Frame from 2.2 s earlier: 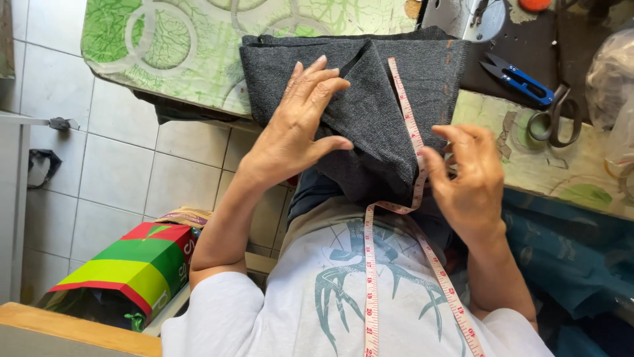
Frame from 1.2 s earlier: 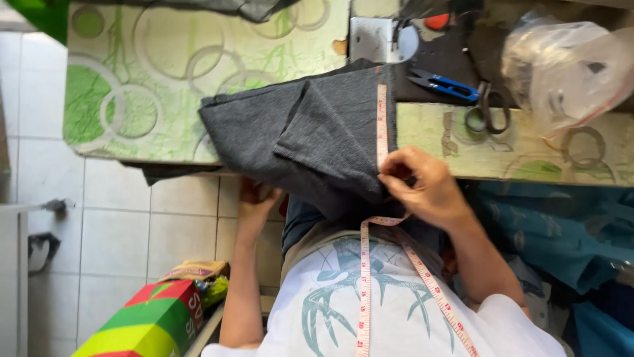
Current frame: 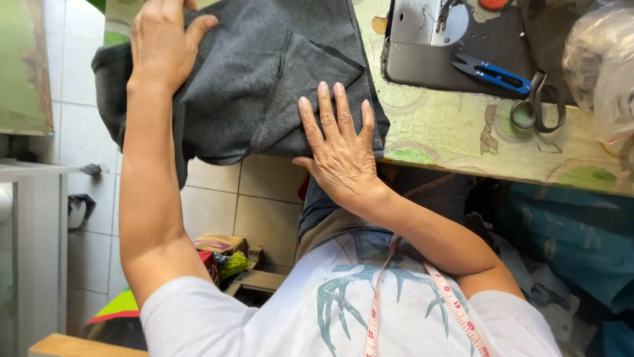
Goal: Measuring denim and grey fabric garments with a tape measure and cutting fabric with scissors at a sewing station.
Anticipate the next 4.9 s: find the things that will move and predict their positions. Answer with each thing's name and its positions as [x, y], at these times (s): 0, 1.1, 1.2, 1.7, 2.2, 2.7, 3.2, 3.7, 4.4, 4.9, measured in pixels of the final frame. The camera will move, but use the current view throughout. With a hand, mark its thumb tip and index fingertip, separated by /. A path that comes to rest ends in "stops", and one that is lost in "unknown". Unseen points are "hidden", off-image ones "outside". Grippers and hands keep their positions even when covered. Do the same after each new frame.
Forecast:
dark grey fabric garment: [243, 84] [253, 71] [251, 66] [259, 66] [258, 78] [254, 82] [257, 77] [249, 71] [245, 67] [245, 64]
large black scissors: [536, 81] [536, 81] [536, 81] [536, 81] [538, 89] [526, 126] [421, 208] [406, 173] [404, 173] [401, 164]
right hand: [296, 160]/[301, 99] [314, 164]/[321, 97] [321, 166]/[322, 98] [368, 188]/[384, 144] [528, 118]/[547, 96] [513, 179]/[517, 163] [428, 249]/[431, 261] [412, 206]/[402, 222] [403, 213]/[406, 226] [404, 196]/[402, 213]

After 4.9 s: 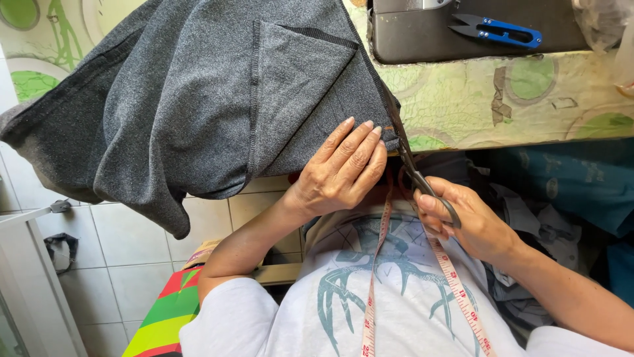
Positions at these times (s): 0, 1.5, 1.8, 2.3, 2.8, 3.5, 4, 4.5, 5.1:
dark grey fabric garment: [208, 104] [200, 102] [196, 101] [205, 92] [210, 93] [214, 92] [209, 97] [208, 100] [207, 105]
large black scissors: [409, 164] [399, 148] [395, 137] [391, 122] [390, 119] [388, 102] [383, 93] [380, 79] [503, 76]
left hand: [384, 157]/[386, 146] [380, 163]/[384, 151] [378, 165]/[383, 154] [383, 162]/[386, 154] [383, 163]/[387, 155] [381, 167]/[386, 156] [377, 170]/[388, 156] [384, 168]/[386, 155] [290, 106]/[261, 80]
right hand: [419, 199]/[419, 214] [402, 181]/[409, 197] [396, 169]/[404, 188] [394, 154]/[400, 174] [387, 155]/[402, 171] [386, 143]/[398, 159] [379, 131]/[388, 143] [374, 109]/[384, 124] [508, 119]/[501, 111]

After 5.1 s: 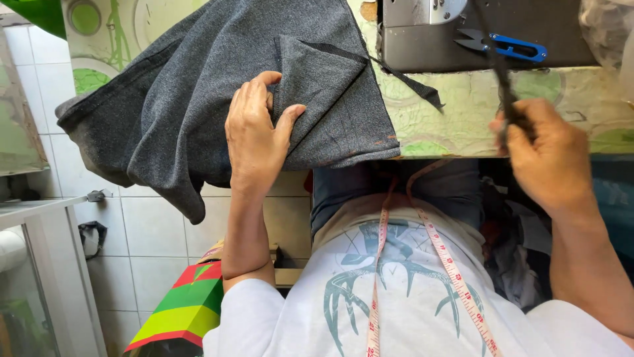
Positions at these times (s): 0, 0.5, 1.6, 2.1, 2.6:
dark grey fabric garment: [228, 99] [241, 114] [160, 105] [241, 135] [295, 106]
large black scissors: [503, 84] [563, 71] [571, 57] stops
left hand: [301, 104]/[276, 79] [344, 148]/[344, 139] outside unknown
right hand: [510, 127]/[504, 119] [573, 74]/[577, 65] unknown

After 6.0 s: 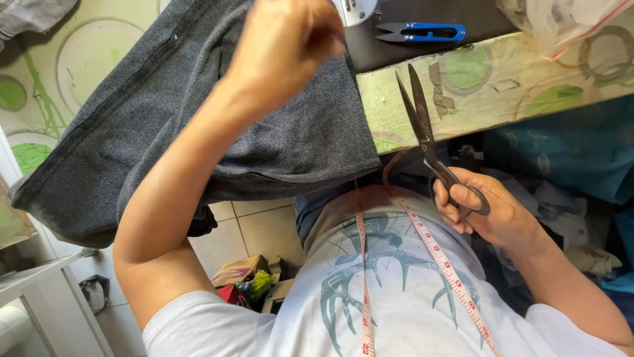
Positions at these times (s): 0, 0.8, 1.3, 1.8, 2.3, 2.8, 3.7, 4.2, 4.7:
dark grey fabric garment: [228, 129] [228, 129] [228, 129] [228, 129] [228, 129] [234, 116] [228, 121] stops
large black scissors: [431, 154] [533, 160] [530, 163] [523, 166] [446, 195] [429, 206] [378, 161] [372, 155] [374, 150]
left hand: [325, 42]/[331, 31] [448, 78]/[451, 79] unknown
right hand: [453, 189]/[440, 202] [509, 191]/[485, 200] [498, 187]/[481, 198] [490, 191]/[478, 200] [445, 217]/[442, 225] [451, 231]/[450, 245] [394, 184]/[398, 203] [384, 180]/[403, 196] [389, 179]/[406, 193]

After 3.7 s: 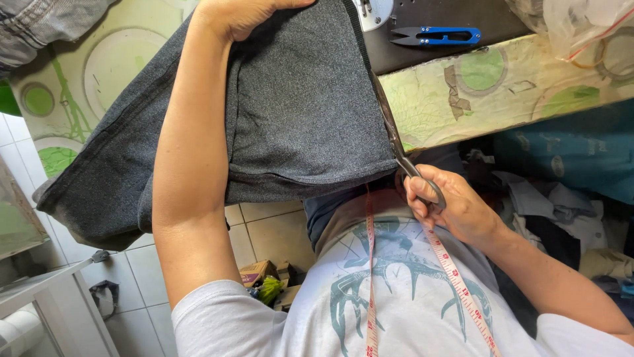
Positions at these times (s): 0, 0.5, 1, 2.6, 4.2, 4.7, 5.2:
large black scissors: [400, 154] [397, 147] [399, 143] [390, 117] [383, 93] [375, 77] [369, 64]
left hand: outside outside/[297, 2] outside outside outside unknown
right hand: [412, 181]/[415, 200] [401, 177]/[420, 193] [406, 177]/[423, 191] [393, 149]/[410, 161] [385, 131]/[395, 143] [380, 108]/[390, 126] [374, 100]/[399, 116]

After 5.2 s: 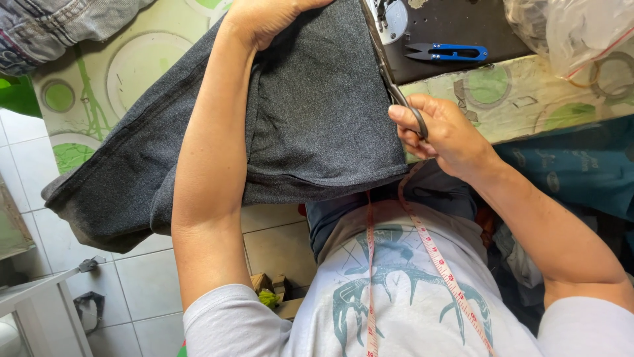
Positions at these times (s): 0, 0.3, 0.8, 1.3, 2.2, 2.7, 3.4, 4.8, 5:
dark grey fabric garment: [260, 119] [260, 122] [262, 125] [264, 122] [263, 126] [264, 132] stops
large black scissors: [387, 77] [386, 74] [384, 65] [380, 61] [409, 115] [521, 74] [527, 56] [536, 57] [536, 57]
left hand: outside outside outside/[313, 2] outside [329, 4]/[314, 1] outside/[610, 347] unknown
right hand: [391, 111]/[413, 127] [385, 114]/[407, 124] [379, 99]/[403, 110] [371, 85]/[399, 98] [420, 151]/[439, 150] [524, 105]/[542, 84] [521, 76]/[517, 74] [531, 89]/[528, 87] [534, 89]/[527, 87]

